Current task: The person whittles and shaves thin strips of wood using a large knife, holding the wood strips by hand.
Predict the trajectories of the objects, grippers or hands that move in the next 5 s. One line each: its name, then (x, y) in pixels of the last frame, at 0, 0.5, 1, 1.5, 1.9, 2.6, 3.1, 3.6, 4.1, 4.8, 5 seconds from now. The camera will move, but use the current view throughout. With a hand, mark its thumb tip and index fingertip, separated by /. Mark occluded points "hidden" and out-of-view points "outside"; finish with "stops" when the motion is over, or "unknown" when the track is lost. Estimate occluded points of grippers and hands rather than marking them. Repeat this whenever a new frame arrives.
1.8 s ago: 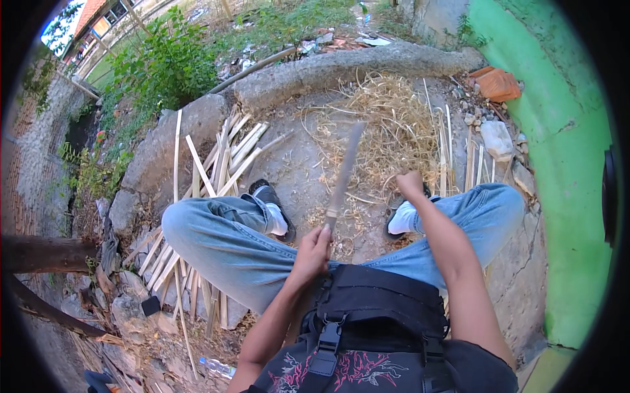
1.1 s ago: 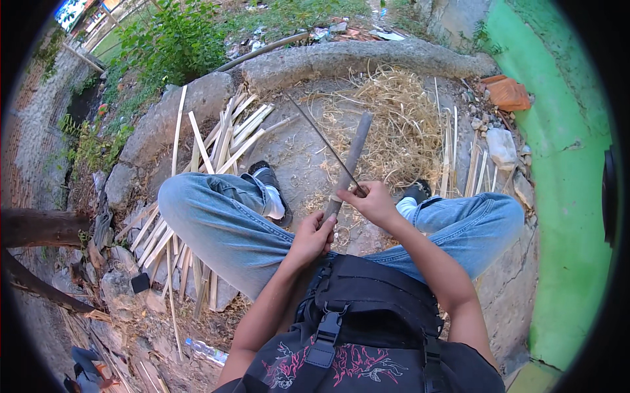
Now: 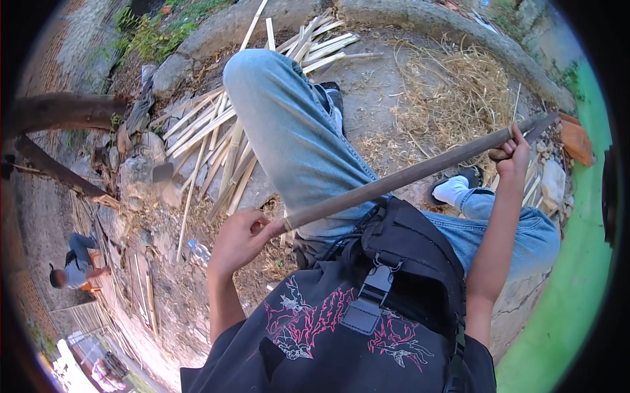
long flat bamboo strip: (384, 185) (367, 183) (368, 144) (386, 139) (357, 67) (245, 28) (320, 114) (325, 127) (370, 146) (394, 145) (399, 150)
large knife with wooden handle: (532, 134) (531, 140) (528, 141) (524, 128) (535, 127) (505, 91) (510, 101) (522, 119) (569, 117) (412, 80) (435, 79)
left hand: (277, 220)/(263, 222) (283, 216)/(241, 228) (250, 179)/(223, 166) (235, 171)/(218, 174) (255, 135)/(246, 132) (397, 72)/(384, 63) (387, 100)/(382, 106) (321, 153)/(320, 124) (375, 154)/(363, 150) (391, 138)/(398, 159) (397, 141)/(396, 164)
right hand: (515, 119)/(518, 138) (518, 123)/(520, 146) (515, 125)/(515, 143) (512, 116)/(503, 126) (513, 119)/(507, 130) (467, 114)/(469, 131) (476, 123)/(485, 133) (482, 109)/(484, 113) (521, 108)/(523, 131) (434, 129)/(443, 142) (440, 126)/(446, 141)

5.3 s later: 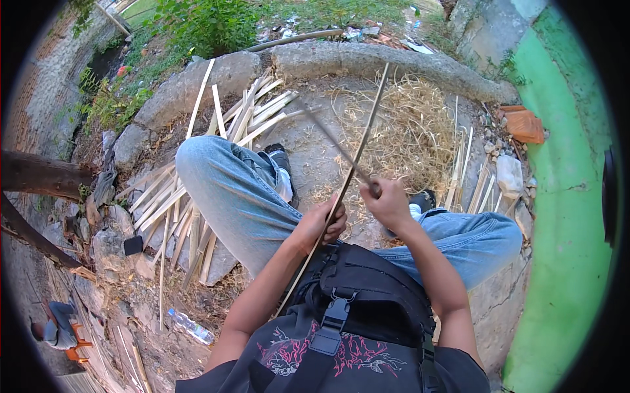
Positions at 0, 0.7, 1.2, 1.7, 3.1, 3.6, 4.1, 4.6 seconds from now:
long flat bamboo strip: (338, 201) (334, 204) (335, 212) (387, 191) (342, 192) (349, 200) (343, 190) (342, 191)
large knife with wooden handle: (337, 144) (332, 178) (397, 120) (492, 119) (427, 112) (439, 122) (378, 141) (308, 192)
left hand: (336, 191)/(336, 213) (332, 193)/(333, 219) (338, 192)/(337, 214) (346, 209)/(351, 232) (334, 205)/(338, 214) (317, 222)/(310, 235) (343, 207)/(343, 214) (341, 207)/(333, 214)
right hand: (361, 185)/(372, 193) (366, 191)/(372, 193) (370, 159)/(384, 173) (454, 114)/(457, 127) (410, 147)/(413, 157) (401, 139)/(407, 148) (360, 177)/(374, 188) (361, 213)/(367, 212)

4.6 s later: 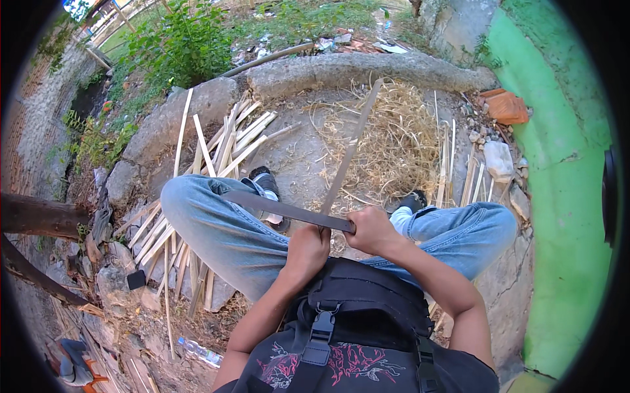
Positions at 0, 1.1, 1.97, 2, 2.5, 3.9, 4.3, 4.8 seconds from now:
long flat bamboo strip: (326, 207) (306, 230) (310, 230) (311, 230) (312, 227) (297, 221) (304, 223) (310, 241)
large knife with wooden handle: (293, 212) (323, 171) (391, 136) (387, 144) (347, 146) (320, 154) (302, 191) (386, 128)
left hand: (327, 223)/(321, 231) (313, 232)/(298, 237) (315, 236)/(300, 241) (315, 236)/(300, 240) (312, 238)/(302, 236) (293, 225)/(296, 242) (296, 229)/(297, 253) (308, 240)/(305, 256)
right hand: (348, 226)/(353, 224) (362, 200)/(370, 202) (393, 162)/(397, 171) (386, 167)/(390, 176) (346, 184)/(367, 196) (356, 189)/(366, 190) (356, 188)/(362, 186) (386, 161)/(390, 171)

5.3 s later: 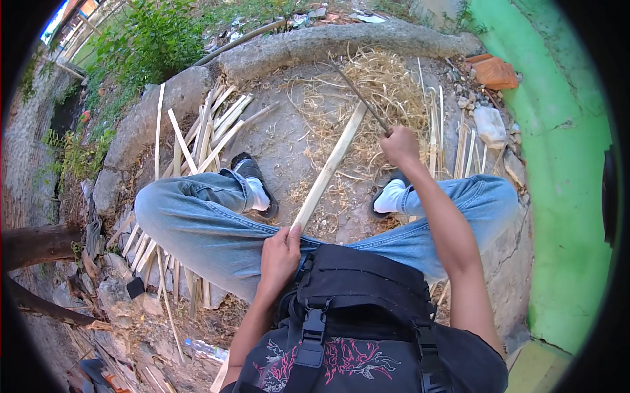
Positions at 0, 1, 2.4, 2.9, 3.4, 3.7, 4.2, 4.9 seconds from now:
long flat bamboo strip: (298, 224) (298, 225) (292, 220) (284, 205) (289, 211) (291, 215) (295, 217) (295, 211)
large knife with wooden handle: (364, 101) (316, 147) (339, 123) (273, 183) (275, 186) (292, 156) (317, 120) (301, 146)
left hand: (296, 225)/(293, 239) (296, 225)/(292, 239) (286, 227)/(290, 239) (277, 207)/(291, 228) (287, 207)/(290, 230) (290, 211)/(292, 230) stops
right hand: (380, 135)/(383, 139) (359, 159)/(365, 163) (360, 150)/(365, 154) (333, 192)/(340, 186) (331, 192)/(336, 189) (340, 173)/(346, 173) (346, 160)/(351, 161) (345, 168)/(350, 170)

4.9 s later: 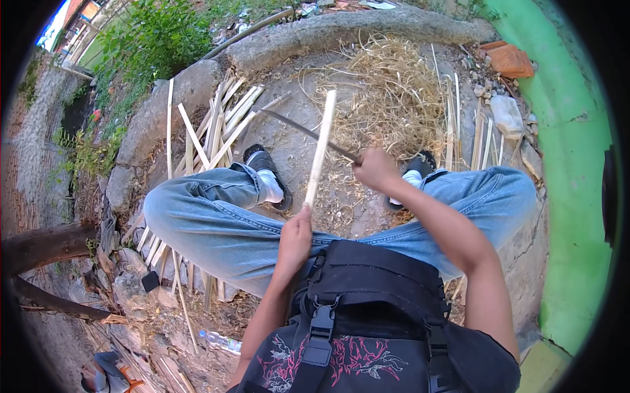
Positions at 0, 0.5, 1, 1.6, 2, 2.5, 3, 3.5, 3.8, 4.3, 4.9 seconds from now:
long flat bamboo strip: (308, 204) (307, 207) (312, 209) (317, 212) (312, 208) (313, 205) (315, 211) (317, 215) (312, 216) (305, 214) (306, 214)
large knife with wooden handle: (314, 137) (295, 149) (383, 86) (376, 105) (304, 152) (404, 92) (300, 181) (389, 92) (302, 167) (325, 119) (330, 111)
left hand: (305, 205)/(309, 226) (301, 199)/(305, 228) (307, 204)/(308, 233) (311, 204)/(310, 232) (306, 203)/(307, 233) (306, 201)/(306, 230) (315, 208)/(321, 225) (320, 214)/(323, 227) (315, 217)/(312, 225) (309, 213)/(302, 222) (308, 215)/(302, 224)
right hand: (360, 159)/(365, 161) (348, 165)/(356, 166) (383, 126)/(387, 135) (389, 129)/(393, 134) (355, 168)/(361, 170) (391, 124)/(394, 132) (360, 178)/(366, 175) (392, 122)/(392, 130) (359, 173)/(365, 170) (372, 147)/(377, 144) (367, 146)/(372, 150)

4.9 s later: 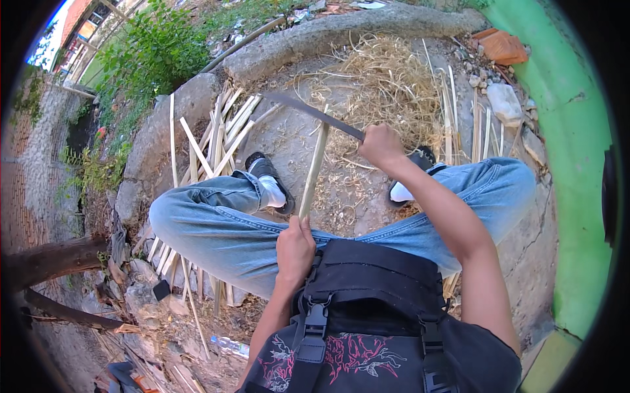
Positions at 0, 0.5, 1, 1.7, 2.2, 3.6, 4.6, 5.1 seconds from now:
large knife with wooden handle: (320, 116) (303, 144) (375, 85) (296, 146) (315, 130) (362, 95) (342, 76) (340, 84)
left hand: (305, 217)/(301, 226) (303, 215)/(299, 225) (297, 215)/(303, 227) (295, 211)/(302, 222) (297, 211)/(303, 224) (300, 210)/(310, 226) stops
right hand: (358, 146)/(364, 149) (352, 152)/(358, 153) (383, 120)/(387, 127) (343, 173)/(348, 172) (345, 155)/(351, 158) (364, 131)/(368, 138) (347, 120)/(355, 130) (337, 132)/(345, 140)

